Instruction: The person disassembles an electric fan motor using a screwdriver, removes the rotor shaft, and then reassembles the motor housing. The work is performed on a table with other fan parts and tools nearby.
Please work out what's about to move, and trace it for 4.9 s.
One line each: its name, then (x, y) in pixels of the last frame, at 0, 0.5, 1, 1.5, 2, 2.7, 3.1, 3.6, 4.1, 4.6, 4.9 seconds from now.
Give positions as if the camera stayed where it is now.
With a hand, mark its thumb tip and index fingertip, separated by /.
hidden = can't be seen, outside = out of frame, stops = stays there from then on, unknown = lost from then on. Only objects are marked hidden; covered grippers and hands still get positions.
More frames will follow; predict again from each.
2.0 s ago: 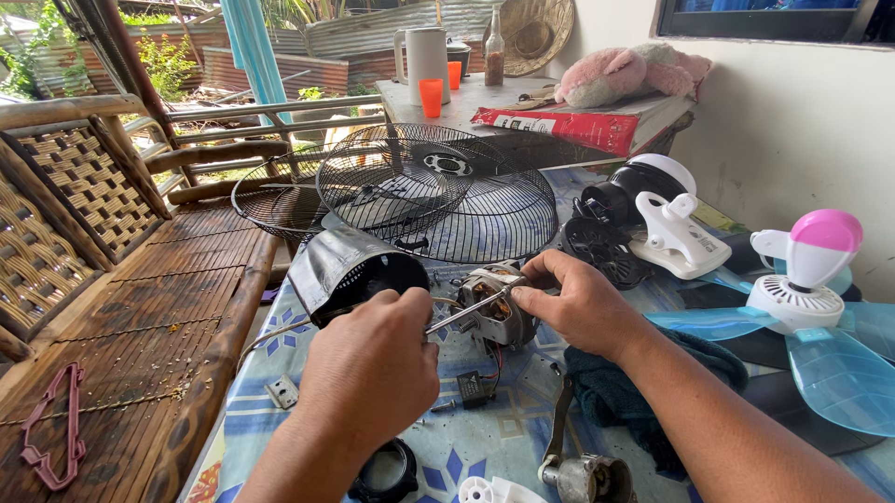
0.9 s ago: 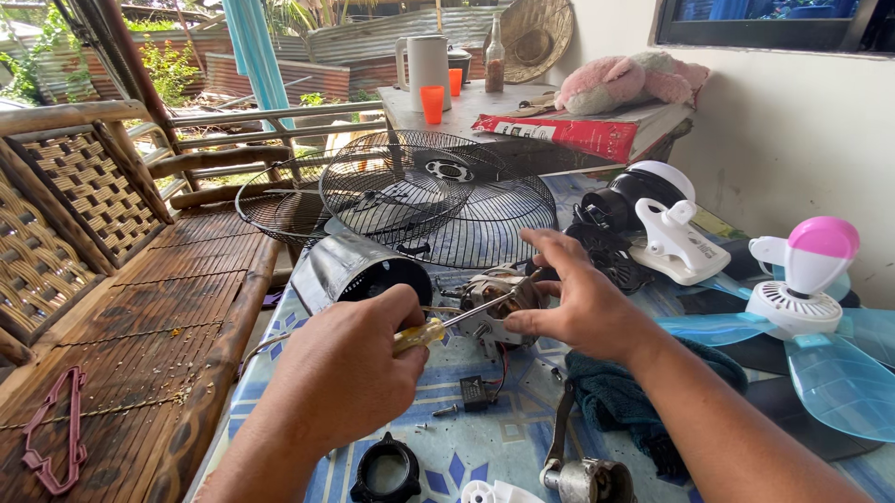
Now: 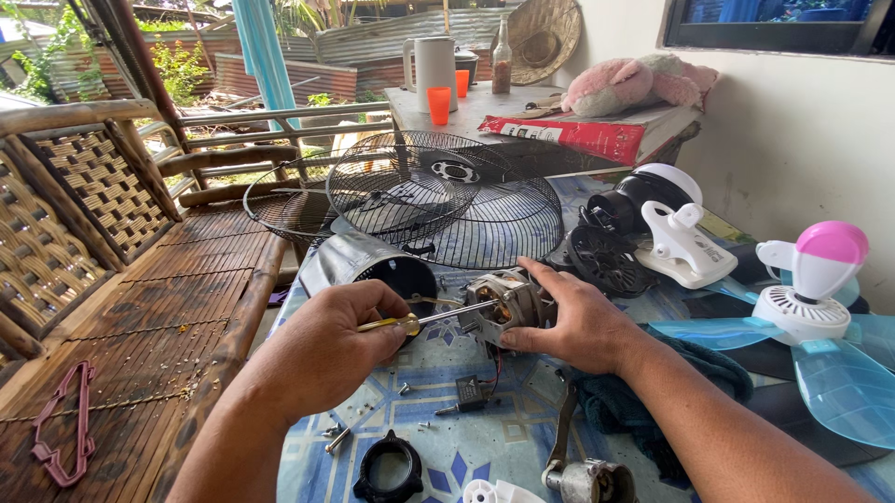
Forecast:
yellow-handled screwdriver: (421, 321) (423, 320) (426, 316) (431, 316) (439, 325) (442, 331) (444, 336) (458, 328) (461, 334) (458, 336) (470, 330)
left hand: (409, 336)/(403, 331) (418, 328)/(414, 327) (415, 323)/(412, 320) (416, 321)/(418, 323) (442, 337)/(436, 331) (441, 340)/(421, 352) (442, 348)/(431, 347) (455, 340)/(448, 351) (461, 338)/(453, 368) (463, 346)/(439, 356) (446, 384)/(447, 376)
right hand: (498, 342)/(524, 256) (505, 341)/(532, 263) (505, 331)/(528, 287) (506, 328)/(541, 268) (505, 337)/(540, 270) (505, 342)/(536, 265) (510, 345)/(530, 268) (499, 347)/(536, 268) (498, 348)/(534, 271) (504, 352)/(535, 270) (505, 348)/(541, 263)

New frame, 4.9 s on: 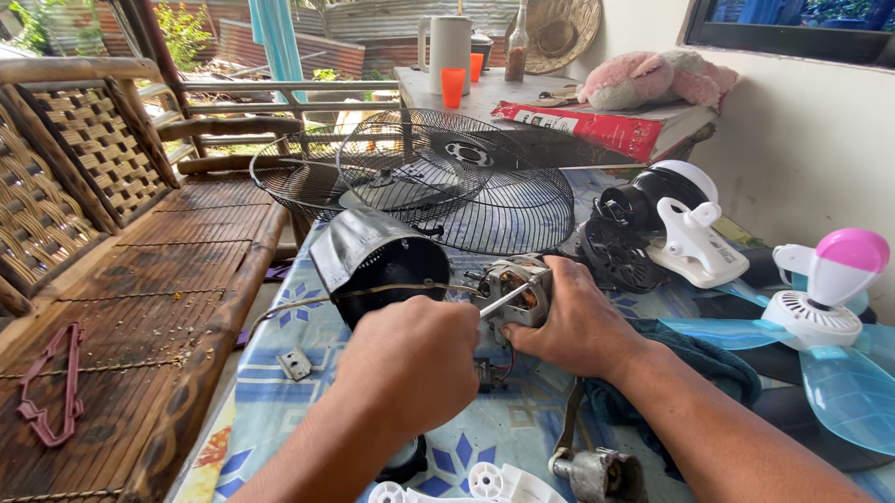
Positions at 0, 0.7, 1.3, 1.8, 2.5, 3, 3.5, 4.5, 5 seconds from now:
yellow-handled screwdriver: (482, 313) (412, 251) (395, 255) (384, 262) (383, 255) (385, 259) (389, 264) (416, 211) (404, 203)
glossy black motor cover: (379, 265) (379, 265) (379, 265) (379, 265) (379, 265) (379, 265) (379, 265) (343, 238) (360, 240)
left hand: (456, 364)/(457, 358) (415, 259)/(413, 253) (392, 270)/(383, 253) (390, 267)/(374, 257) (390, 263)/(379, 269) (391, 266)/(380, 271) (396, 272)/(383, 268) (400, 250)/(397, 229) (392, 234)/(390, 229)
right hand: (513, 335)/(555, 252) (525, 291)/(532, 251) (469, 245)/(463, 249) (454, 270)/(442, 267) (451, 285)/(447, 280) (460, 274)/(458, 269) (461, 273)/(457, 271) (454, 283)/(444, 272) (481, 195)/(470, 191)

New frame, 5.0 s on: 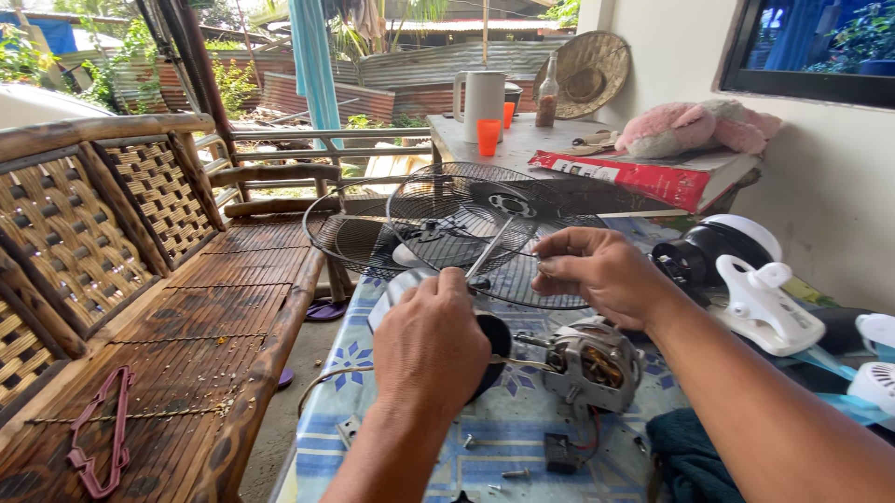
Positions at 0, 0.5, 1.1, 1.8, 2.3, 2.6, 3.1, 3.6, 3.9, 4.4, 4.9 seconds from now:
yellow-handled screwdriver: (471, 272) (549, 313) (533, 312) (551, 330) (558, 334) (558, 334) (559, 337) (554, 332) (556, 331) (559, 333) (519, 408)
metal fan motor with copper windings: (593, 365) (593, 365) (590, 372) (610, 379) stops
glossy black motor cover: (436, 319) (497, 371) stops
left hand: (459, 305)/(456, 298) (583, 335)/(579, 337) (552, 336)/(545, 340) (569, 360)/(561, 362) (571, 363)/(567, 372) (572, 359)/(564, 365) (582, 366)/(583, 365) (574, 354)/(562, 359) (579, 356)/(574, 361) (585, 357)/(574, 362) (515, 426)/(504, 408)
right hand: (546, 260)/(532, 255) (586, 348)/(568, 331) (585, 334)/(596, 316) (621, 362)/(610, 337) (618, 358)/(610, 339) (618, 359)/(609, 339) (618, 357)/(608, 338) (616, 360)/(603, 340) (624, 361)/(608, 337) stops

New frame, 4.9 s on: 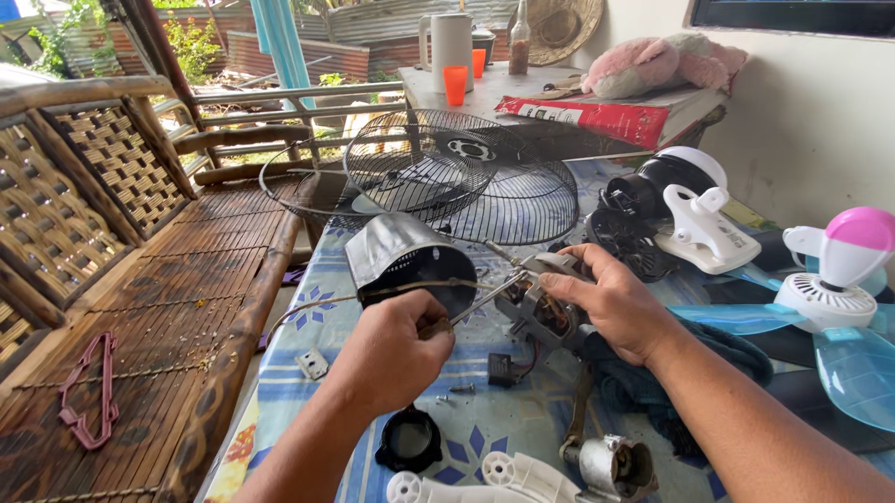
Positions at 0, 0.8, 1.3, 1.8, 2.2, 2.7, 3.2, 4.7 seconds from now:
left hand: (447, 335)/(441, 323) (433, 336)/(431, 323) (438, 336)/(436, 324) (438, 337)/(430, 321) (430, 335)/(435, 316) (434, 333)/(440, 330) (428, 330)/(442, 313) (447, 332)/(452, 340)

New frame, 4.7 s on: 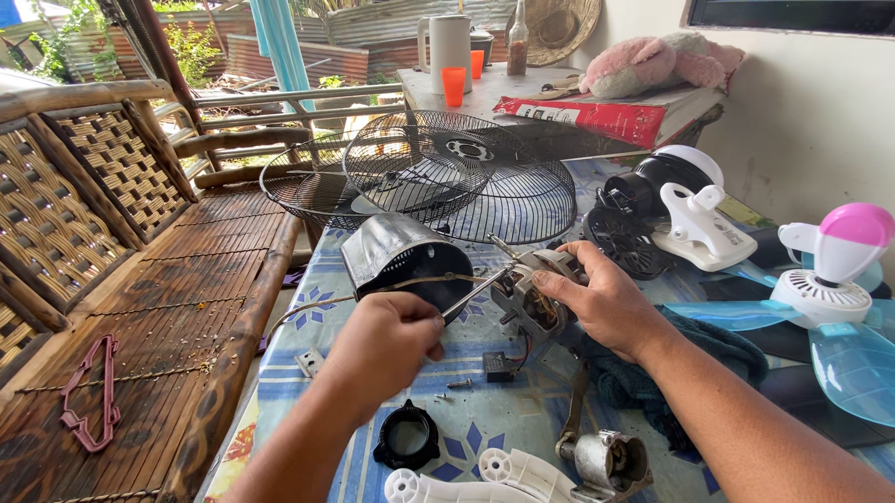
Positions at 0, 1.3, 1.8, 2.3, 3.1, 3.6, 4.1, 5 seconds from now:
left hand: (440, 327)/(446, 335) (439, 327)/(441, 310) (438, 318)/(429, 308) (437, 331)/(432, 310) (428, 330)/(438, 328) (431, 338)/(441, 318) (423, 326)/(431, 304) (430, 330)/(427, 315)

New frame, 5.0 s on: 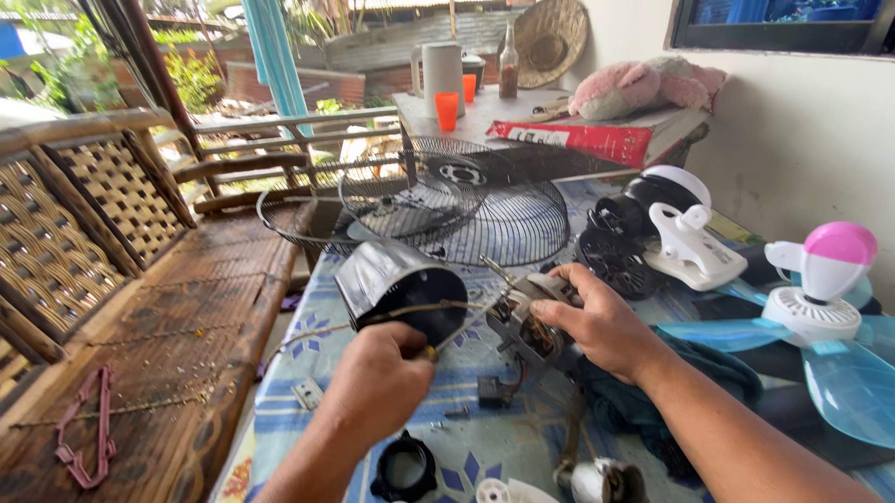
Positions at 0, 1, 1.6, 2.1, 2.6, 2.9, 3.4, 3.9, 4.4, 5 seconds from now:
left hand: (431, 356)/(428, 340) (431, 354)/(434, 328) (431, 352)/(444, 359) (422, 356)/(426, 348) (437, 344)/(427, 335) (441, 346)/(450, 363) (448, 357)/(454, 367) (447, 357)/(453, 370) (453, 361)/(454, 380) (431, 350)/(430, 333)

